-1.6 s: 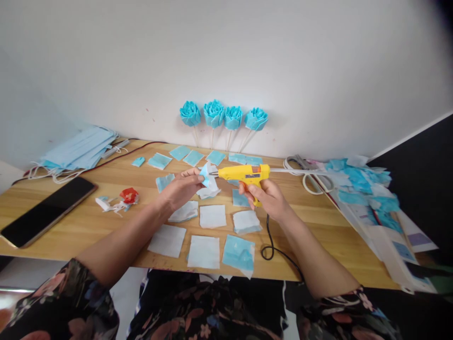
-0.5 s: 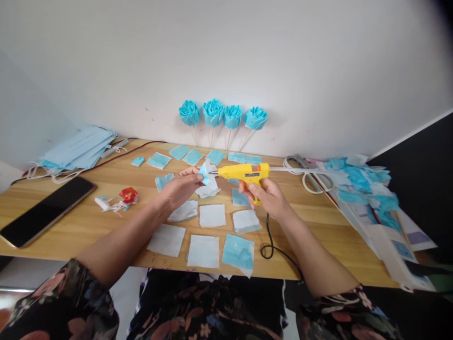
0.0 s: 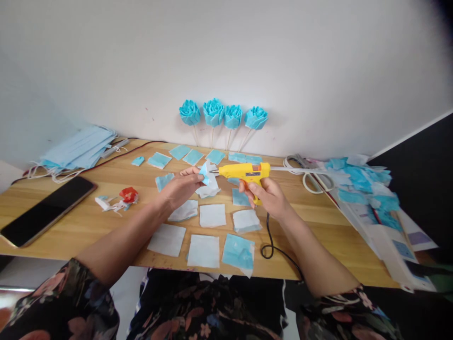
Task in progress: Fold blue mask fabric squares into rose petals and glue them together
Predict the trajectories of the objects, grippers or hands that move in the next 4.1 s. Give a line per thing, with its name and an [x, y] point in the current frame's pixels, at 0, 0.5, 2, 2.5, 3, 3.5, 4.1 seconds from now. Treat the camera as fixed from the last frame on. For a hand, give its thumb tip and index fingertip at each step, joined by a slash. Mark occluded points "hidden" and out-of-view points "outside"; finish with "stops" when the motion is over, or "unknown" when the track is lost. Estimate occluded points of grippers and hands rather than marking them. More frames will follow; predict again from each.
left hand: [204, 176]/[200, 179] [204, 176]/[200, 179] [199, 168]/[199, 172] [201, 170]/[199, 174] [204, 176]/[201, 179] stops

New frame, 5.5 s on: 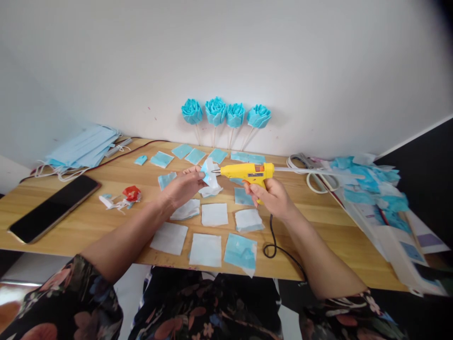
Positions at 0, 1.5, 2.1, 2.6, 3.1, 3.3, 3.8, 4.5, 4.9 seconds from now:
yellow hot glue gun: [251, 173] [249, 175] [271, 157] [315, 198] [311, 201] stops
left hand: [205, 173]/[201, 176] [204, 171]/[200, 175] [204, 172]/[200, 174] [209, 177]/[203, 179] [211, 178]/[208, 182] [211, 176]/[208, 179] [213, 176]/[211, 179] [215, 178]/[212, 182] [215, 179]/[210, 186]
right hand: [250, 184]/[247, 188] [247, 186]/[247, 187] [271, 163]/[263, 162] [314, 199]/[318, 216] [232, 194]/[237, 164] [215, 191]/[223, 157] [212, 184]/[220, 157] [218, 181]/[222, 158] [219, 182]/[222, 159]

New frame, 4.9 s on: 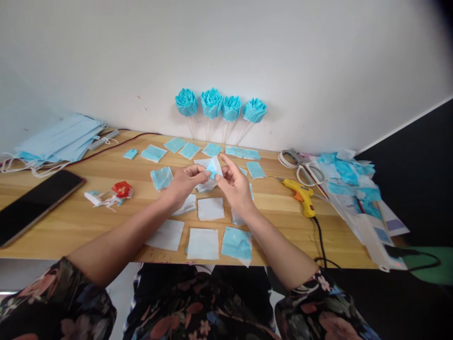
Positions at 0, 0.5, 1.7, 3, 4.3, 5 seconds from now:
right hand: [215, 176]/[218, 153] [215, 175]/[222, 150] [231, 166]/[234, 146] [221, 178]/[217, 169] [218, 180]/[210, 181] [219, 180]/[215, 175]

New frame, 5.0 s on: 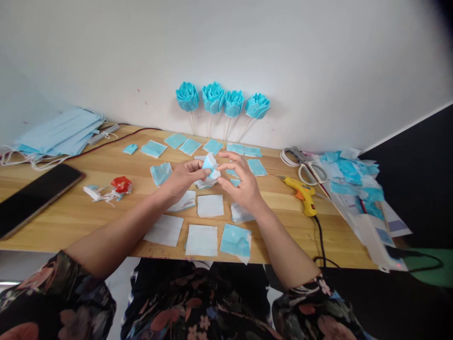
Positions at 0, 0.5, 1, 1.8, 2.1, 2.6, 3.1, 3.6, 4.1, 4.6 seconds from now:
folded blue and white mask fabric petal: [210, 166] [210, 166] [210, 167] [210, 165] [210, 166] [213, 168] [217, 173] [219, 172] [216, 170] [212, 161]
left hand: [212, 170]/[208, 174] [212, 171]/[208, 174] [214, 173]/[209, 176] [213, 172]/[211, 173] [214, 173]/[209, 174] [216, 175]/[211, 176] [217, 180]/[210, 181] [219, 179]/[216, 175] [217, 176]/[211, 180] [212, 169]/[207, 176]
right hand: [219, 177]/[215, 171] [220, 175]/[218, 176] [219, 173]/[219, 174] [215, 176]/[213, 179] [216, 176]/[215, 173] [213, 179]/[229, 140] [216, 181]/[221, 145] [220, 179]/[221, 149] [218, 176]/[223, 144] [235, 160]/[225, 156]

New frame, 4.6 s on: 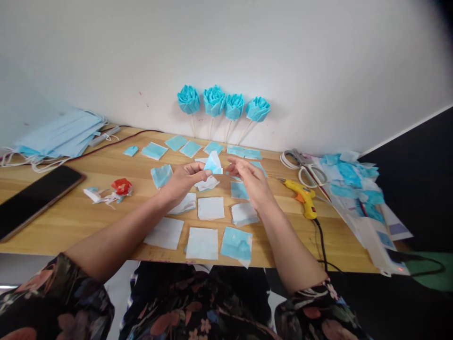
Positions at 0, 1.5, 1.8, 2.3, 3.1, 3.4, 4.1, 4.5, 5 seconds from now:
folded blue and white mask fabric petal: [213, 163] [215, 176] [215, 178] [215, 179] [214, 175] stops
left hand: [213, 172]/[207, 178] [216, 181]/[207, 183] [217, 183]/[209, 184] [216, 177]/[206, 184] [213, 171]/[210, 178] [212, 170]/[208, 179] [211, 167]/[207, 179] [212, 168]/[208, 181] [213, 178]/[207, 183]
right hand: [236, 163]/[226, 158] [217, 169]/[213, 167] [217, 168]/[218, 171] [218, 171]/[217, 173] [226, 170]/[213, 174] [224, 171]/[211, 166] [217, 176]/[214, 154] [218, 176]/[215, 153] [222, 169]/[217, 157]

